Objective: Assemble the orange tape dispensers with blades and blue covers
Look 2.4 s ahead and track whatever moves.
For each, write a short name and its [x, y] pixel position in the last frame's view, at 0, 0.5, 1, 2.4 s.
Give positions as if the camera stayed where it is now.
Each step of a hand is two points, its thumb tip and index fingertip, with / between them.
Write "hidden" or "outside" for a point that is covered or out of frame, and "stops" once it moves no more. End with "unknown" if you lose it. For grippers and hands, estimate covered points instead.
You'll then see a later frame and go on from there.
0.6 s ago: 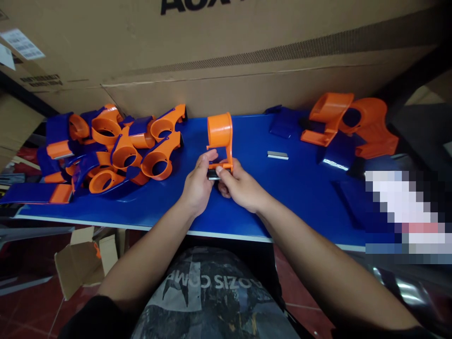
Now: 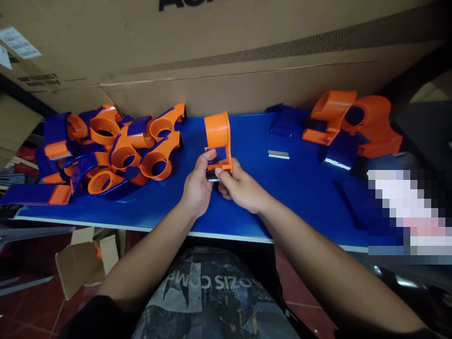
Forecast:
left hand: [202, 152]/[216, 150] [208, 158]/[221, 152] [204, 153]/[215, 152] [218, 159]/[224, 147]

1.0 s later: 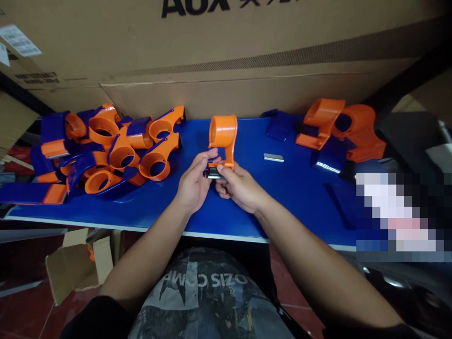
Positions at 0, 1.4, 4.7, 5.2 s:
orange tape dispenser body: [223, 141] [223, 140] [241, 121] [217, 150]
curved blue cover: [281, 125] [281, 125] hidden [198, 105]
left hand: [203, 155]/[214, 153] [217, 160]/[223, 149] [310, 119]/[308, 105] [204, 118]/[200, 105]
right hand: [216, 164]/[218, 166] [217, 165]/[220, 165] [236, 148]/[235, 154] [231, 168]/[232, 175]

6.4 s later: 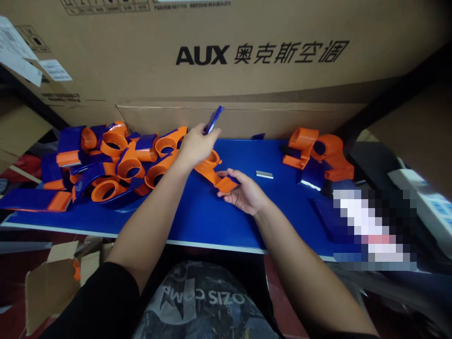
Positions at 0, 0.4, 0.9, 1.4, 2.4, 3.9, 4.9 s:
orange tape dispenser body: [212, 171] [220, 162] [225, 160] [222, 159] [215, 172] [219, 172] [224, 166]
curved blue cover: [213, 121] [187, 152] [198, 165] [210, 176] [209, 178] [208, 165] [212, 162]
left hand: [218, 131]/[213, 136] [195, 154]/[193, 158] [201, 159]/[207, 171] [215, 188]/[214, 162] [201, 174]/[221, 167] [215, 179]/[213, 184] [215, 177]/[215, 182]
right hand: [226, 169]/[217, 172] [237, 161]/[222, 167] [243, 158]/[225, 165] [238, 160]/[222, 168] [224, 170]/[217, 173] [225, 169]/[218, 182] [230, 167]/[221, 172]

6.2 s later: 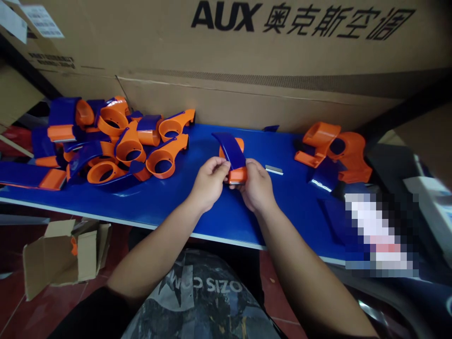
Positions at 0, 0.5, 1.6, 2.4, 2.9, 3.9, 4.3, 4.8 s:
orange tape dispenser body: [236, 161] [240, 162] [234, 162] [236, 163] [242, 159] [247, 152] [246, 152] [239, 154]
curved blue cover: [230, 151] [236, 149] [235, 150] [236, 150] [241, 146] [233, 148] [233, 146] [226, 150]
left hand: [231, 160]/[230, 165] [230, 159]/[230, 162] [232, 162]/[231, 164] [228, 165]/[228, 164] [238, 175]/[233, 164] [222, 190]/[244, 159] [229, 181]/[244, 159] [228, 177]/[240, 161]
right hand: [246, 158]/[242, 163] [251, 157]/[245, 166] [250, 159]/[248, 169] [251, 159]/[246, 169] [274, 166]/[243, 164] [227, 175]/[231, 171] [227, 177]/[231, 177] [223, 180]/[225, 177]

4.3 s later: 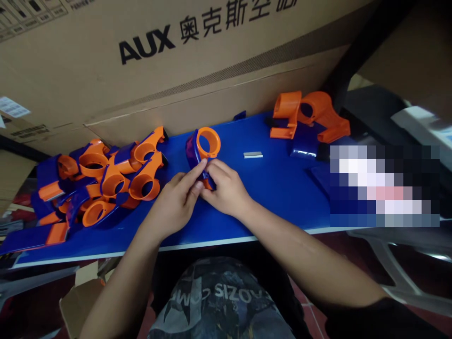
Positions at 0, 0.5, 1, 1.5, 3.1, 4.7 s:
orange tape dispenser body: [208, 153] [205, 157] [212, 156] [204, 159] [101, 154] [92, 153]
curved blue cover: [194, 153] [191, 156] [198, 156] [194, 163] [87, 160] [90, 164]
left hand: [200, 186]/[206, 161] [200, 182]/[207, 163] [206, 183]/[213, 164] [205, 179]/[190, 154] [88, 156]/[86, 161] [187, 200]/[189, 191]
right hand: [202, 181]/[204, 180] [201, 185]/[201, 181] [204, 182]/[203, 176] [200, 186]/[205, 151] [205, 174]/[205, 162] unknown

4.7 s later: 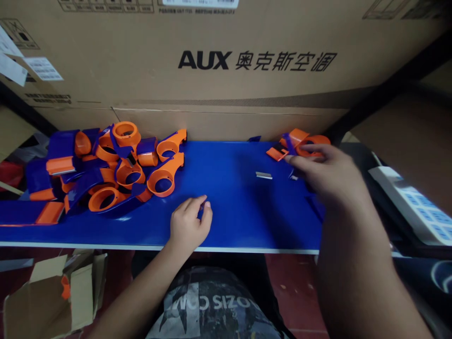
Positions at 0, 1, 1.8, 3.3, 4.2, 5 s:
orange tape dispenser body: [291, 144] [290, 145] [215, 188] [216, 190] [213, 187] [220, 170]
small metal blade: [263, 175] [263, 175] [263, 175] [246, 164] hidden hidden
left hand: [206, 204]/[208, 196] [203, 182]/[201, 177] [211, 176]/[201, 162] [221, 186]/[209, 170] [216, 181]/[215, 171] [209, 167]/[203, 162]

